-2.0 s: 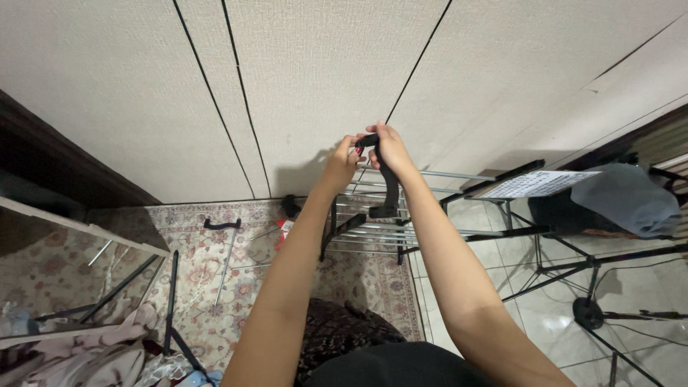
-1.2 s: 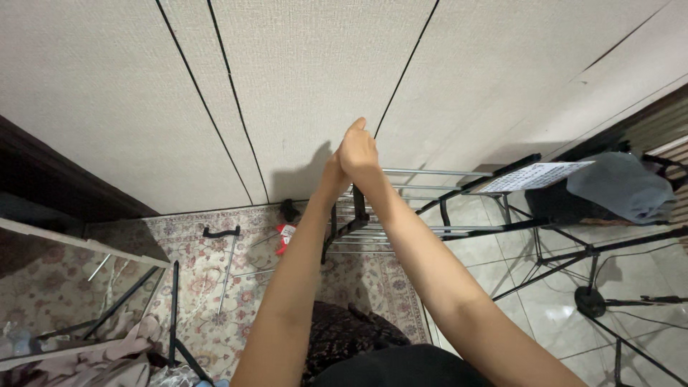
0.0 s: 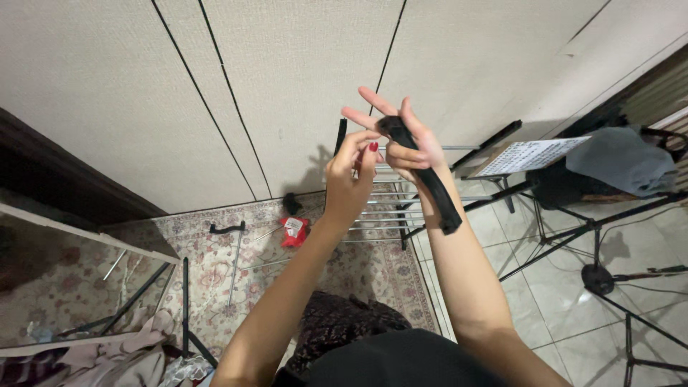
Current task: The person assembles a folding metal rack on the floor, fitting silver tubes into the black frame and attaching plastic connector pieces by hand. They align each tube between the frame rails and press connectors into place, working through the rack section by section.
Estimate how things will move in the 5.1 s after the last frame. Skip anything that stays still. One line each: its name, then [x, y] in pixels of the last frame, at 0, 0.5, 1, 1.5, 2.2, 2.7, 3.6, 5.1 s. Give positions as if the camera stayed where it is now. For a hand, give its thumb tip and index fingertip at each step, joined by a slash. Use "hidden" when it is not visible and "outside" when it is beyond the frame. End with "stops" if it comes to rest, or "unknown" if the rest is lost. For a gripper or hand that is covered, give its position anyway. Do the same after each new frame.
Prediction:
black curved plastic handle: [424, 172] [393, 177] [371, 152] [357, 139] [352, 143] [349, 141] [362, 138] [356, 142]
left hand: [372, 149]/[374, 137] [347, 137]/[359, 149] [326, 131]/[341, 137] [353, 190]/[355, 175] stops
right hand: [412, 96]/[365, 91] [411, 104]/[368, 90] [372, 139]/[365, 156] [361, 125]/[350, 138] [359, 131]/[346, 143] [357, 130]/[345, 141] [363, 121]/[352, 134] [360, 120]/[349, 134]

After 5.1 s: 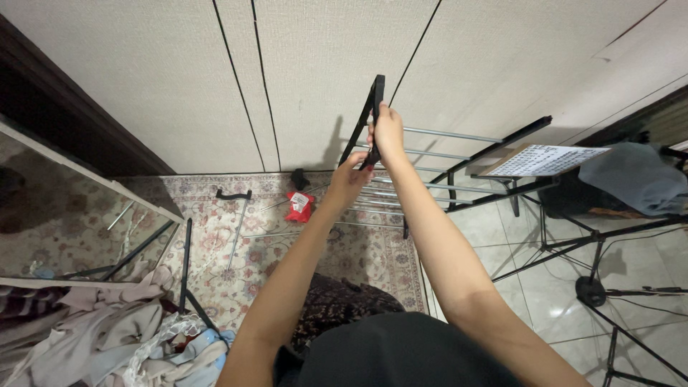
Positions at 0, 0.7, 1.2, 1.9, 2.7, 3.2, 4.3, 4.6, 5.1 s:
black curved plastic handle: [376, 120] [424, 96] [416, 101] [400, 116] [381, 120] [375, 115] [394, 121] [387, 118] [375, 115]
right hand: [383, 98]/[370, 112] [436, 94]/[416, 91] [432, 96]/[406, 100] [407, 101]/[393, 110] [384, 94]/[374, 111] [376, 91]/[373, 101] [398, 101]/[402, 98] [392, 94]/[377, 114] [371, 99]/[377, 114]

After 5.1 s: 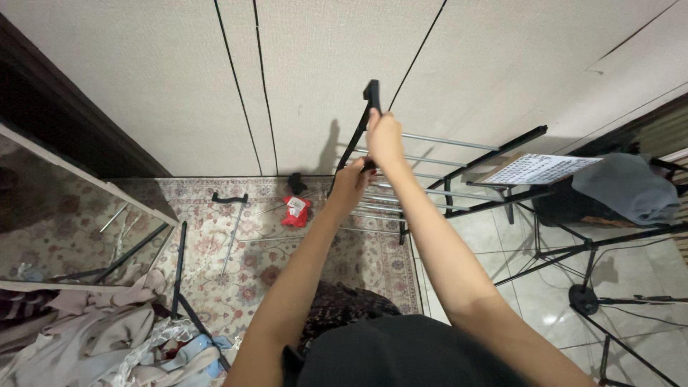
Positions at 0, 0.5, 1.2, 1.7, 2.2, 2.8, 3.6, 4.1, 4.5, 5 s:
black curved plastic handle: [374, 121] [369, 121] [369, 126] [385, 116] [540, 165] [510, 152] [531, 173] [531, 180] [536, 170] [527, 159]
left hand: [367, 170]/[374, 163] [360, 175]/[368, 161] [369, 171]/[370, 164] [352, 168]/[355, 162] [427, 160]/[432, 152] [488, 142]/[489, 135] [505, 149]/[507, 143] [514, 150]/[515, 141] [513, 152]/[515, 143] [508, 151]/[514, 142]
right hand: [371, 105]/[376, 121] [368, 108]/[372, 121] [366, 107]/[370, 124] [391, 99]/[379, 113] [545, 152]/[532, 159] [512, 147]/[524, 124] [536, 159]/[533, 145] [537, 173]/[529, 171] [540, 160]/[544, 144] [527, 161]/[542, 136]

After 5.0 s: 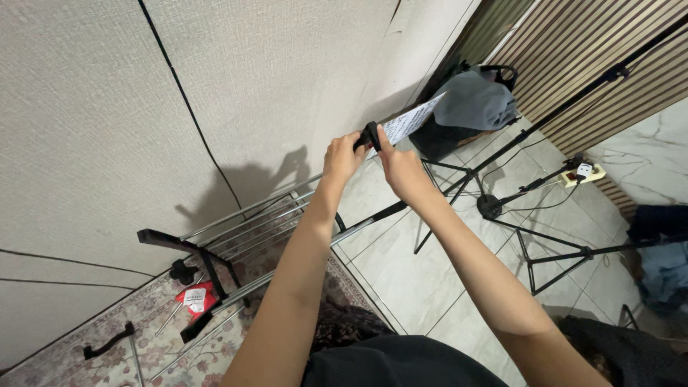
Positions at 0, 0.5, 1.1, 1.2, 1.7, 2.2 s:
left hand: [364, 147]/[364, 134] [367, 148]/[366, 135] [358, 144]/[356, 124] [361, 141]/[358, 122] [351, 139]/[350, 126] [354, 139]/[348, 135]
right hand: [383, 155]/[383, 125] [388, 157]/[384, 128] [376, 154]/[373, 123] [375, 155]/[373, 123] [351, 128]/[365, 139] [352, 133]/[367, 142]

